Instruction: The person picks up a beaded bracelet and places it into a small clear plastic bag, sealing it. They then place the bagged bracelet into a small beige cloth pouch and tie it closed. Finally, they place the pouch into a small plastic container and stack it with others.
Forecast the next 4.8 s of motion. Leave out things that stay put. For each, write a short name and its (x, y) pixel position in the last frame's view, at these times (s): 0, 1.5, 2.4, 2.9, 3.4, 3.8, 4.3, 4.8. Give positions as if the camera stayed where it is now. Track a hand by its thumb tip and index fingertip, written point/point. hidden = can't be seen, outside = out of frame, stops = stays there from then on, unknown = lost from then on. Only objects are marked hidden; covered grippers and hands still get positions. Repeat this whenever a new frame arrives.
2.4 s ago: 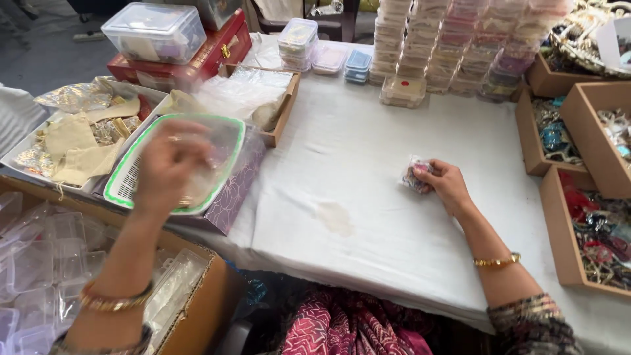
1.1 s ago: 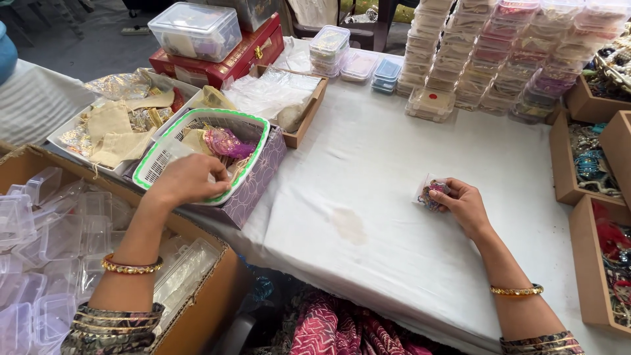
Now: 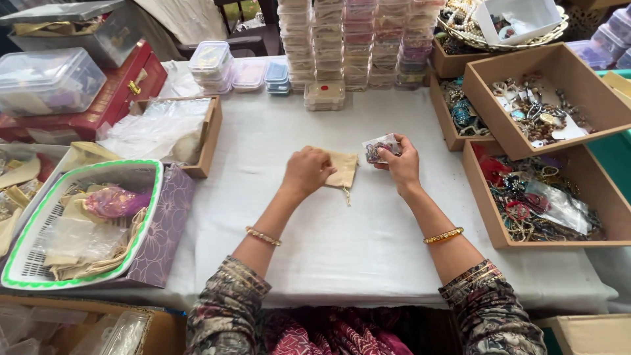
small clear bag with beaded bracelet: (380, 149) (366, 166) hidden hidden hidden hidden hidden hidden
beige cloth drawstring pouch: (339, 170) (322, 156) (348, 163) (345, 168) (345, 151) (352, 153) (353, 161) (362, 154)
left hand: (334, 172)/(325, 172) (351, 159)/(358, 148) (362, 173)/(358, 127) (365, 183)/(376, 136) (370, 166)/(340, 114) (371, 175)/(343, 114) (356, 146)/(351, 147) (352, 150)/(354, 143)
right hand: (381, 149)/(386, 136) (364, 162)/(364, 160) (369, 160)/(372, 148) (366, 165)/(370, 149) (353, 163)/(367, 132) (361, 156)/(366, 141) (368, 154)/(375, 137) (373, 151)/(376, 146)

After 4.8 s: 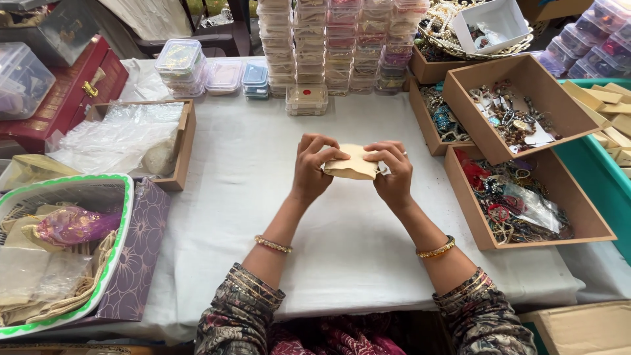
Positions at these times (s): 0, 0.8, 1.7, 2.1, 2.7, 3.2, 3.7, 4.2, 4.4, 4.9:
beige cloth drawstring pouch: (351, 163) (346, 177) (352, 177) (351, 177) (346, 173) (345, 173) (355, 170) (346, 162) (348, 163) (351, 166)
left hand: (341, 159)/(344, 152) (339, 173)/(329, 152) (340, 171)/(348, 161) (339, 175)/(343, 168) (338, 180)/(349, 149) (337, 161)/(328, 135) (344, 156)/(341, 143) (336, 149)/(342, 153) (332, 147)/(342, 153) (334, 148)/(347, 160)
right hand: (362, 160)/(365, 155) (356, 174)/(365, 167) (360, 173)/(356, 169) (357, 173)/(359, 171) (349, 185)/(348, 165) (349, 174)/(349, 163) (350, 170)/(353, 159) (342, 173)/(348, 148) (339, 177)/(340, 161) (342, 179)/(340, 167)

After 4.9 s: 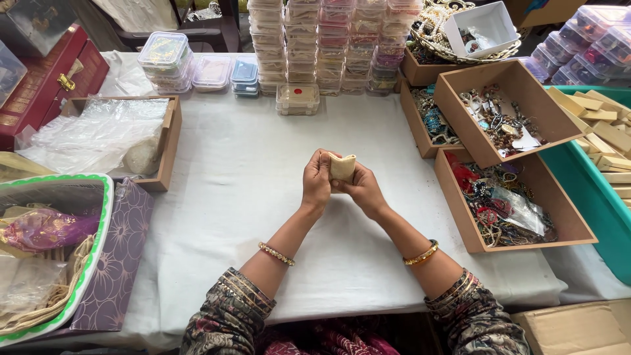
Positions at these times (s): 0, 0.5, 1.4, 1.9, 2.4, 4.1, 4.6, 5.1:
beige cloth drawstring pouch: (342, 170) (346, 170) (347, 182) (347, 184) (345, 185) (337, 191) stops
flat translucent plastic bag: (25, 277) (25, 277) (25, 277) (12, 280) (19, 270) stops
left hand: (325, 151)/(338, 163) (339, 158)/(338, 162) (173, 173)/(165, 148) (44, 304)/(55, 254) outside unknown

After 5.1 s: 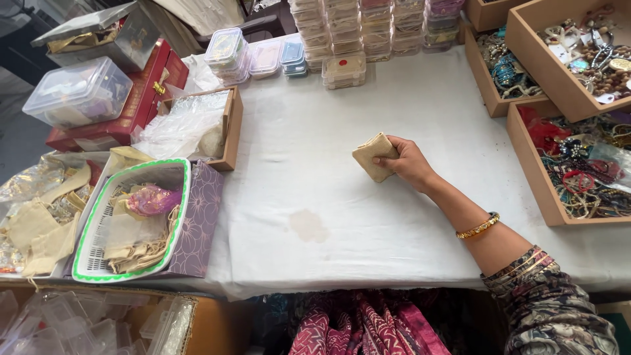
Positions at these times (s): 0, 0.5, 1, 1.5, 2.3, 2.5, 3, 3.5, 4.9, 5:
beige cloth drawstring pouch: (376, 158) (376, 151) (395, 136) (383, 132) (345, 163) (350, 160) stops
small clear plastic container with red dot: hidden (291, 200) (343, 164) (358, 146) (346, 151) (346, 149) (350, 155) stops
right hand: (373, 161)/(369, 146) (373, 152)/(371, 139) (390, 135)/(391, 122) (384, 137)/(385, 128) (358, 165)/(351, 160) (357, 171)/(354, 150) (361, 169)/(359, 152) (363, 160)/(359, 147) (371, 136)/(380, 122) (367, 135)/(380, 114)

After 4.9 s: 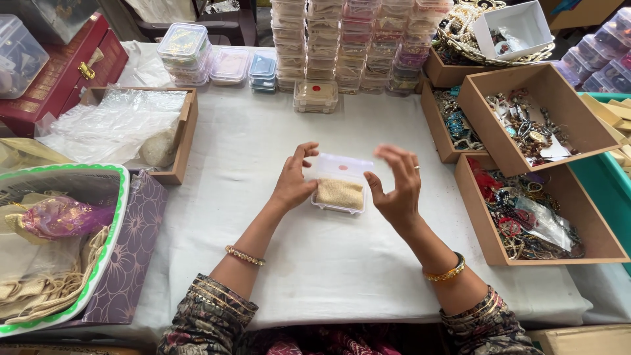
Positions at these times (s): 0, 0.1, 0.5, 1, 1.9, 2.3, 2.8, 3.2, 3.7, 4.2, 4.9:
small clear plastic container with red dot: (339, 186) (340, 189) (339, 195) (340, 194) (318, 85) (319, 86) (318, 89) (315, 88) (298, 86) stops
short stack of filled clear containers with red dot: (315, 96) (315, 96) (315, 96) (315, 96) (315, 96) (315, 96) (317, 108) (314, 107) (297, 106) stops
left hand: (319, 180)/(317, 152) (314, 179)/(323, 151) (325, 214)/(332, 194) (323, 210)/(333, 183) (318, 185)/(311, 149) (317, 187)/(311, 150) (317, 188)/(312, 153) (318, 188)/(312, 152) (318, 188)/(313, 152) (319, 188)/(314, 153) (320, 187)/(319, 165)
right hand: (363, 169)/(375, 157) (359, 168)/(374, 149) (348, 222)/(351, 194) (351, 212)/(344, 181) (330, 99)/(324, 72) (331, 108)/(325, 73) (330, 121)/(334, 77) (325, 120)/(330, 78) (311, 116)/(312, 76) (327, 127)/(333, 88) (494, 199)/(500, 182)

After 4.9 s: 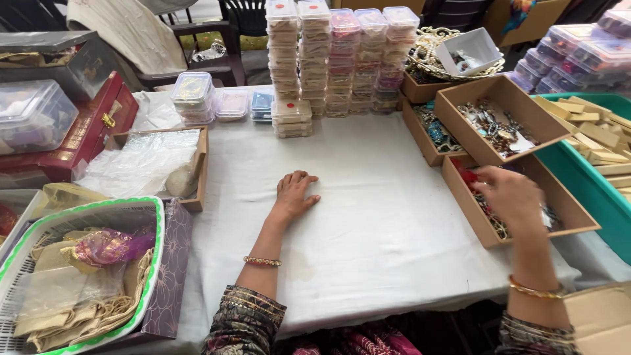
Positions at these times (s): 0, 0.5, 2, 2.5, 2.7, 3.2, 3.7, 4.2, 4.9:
pale beaded bracelet: hidden hidden hidden hidden hidden (502, 227) (512, 218) (468, 137) (315, 194)
small shiny clear plastic bag: (515, 205) (515, 204) (516, 194) (520, 191) (533, 200) stops
left hand: (318, 199)/(316, 179) (318, 198)/(317, 181) (319, 202)/(317, 184) (320, 202)/(318, 184) (320, 201)/(318, 184) (320, 201)/(320, 183) (320, 201)/(319, 184) (356, 207)/(350, 174) (291, 171)/(301, 174)
right hand: (471, 190)/(474, 176) (510, 213)/(509, 202) (498, 208)/(498, 194) (513, 195)/(515, 188) (524, 232)/(521, 220) (546, 196)/(554, 188) (533, 208)/(532, 198) (498, 106)/(498, 99) (338, 204)/(332, 201)

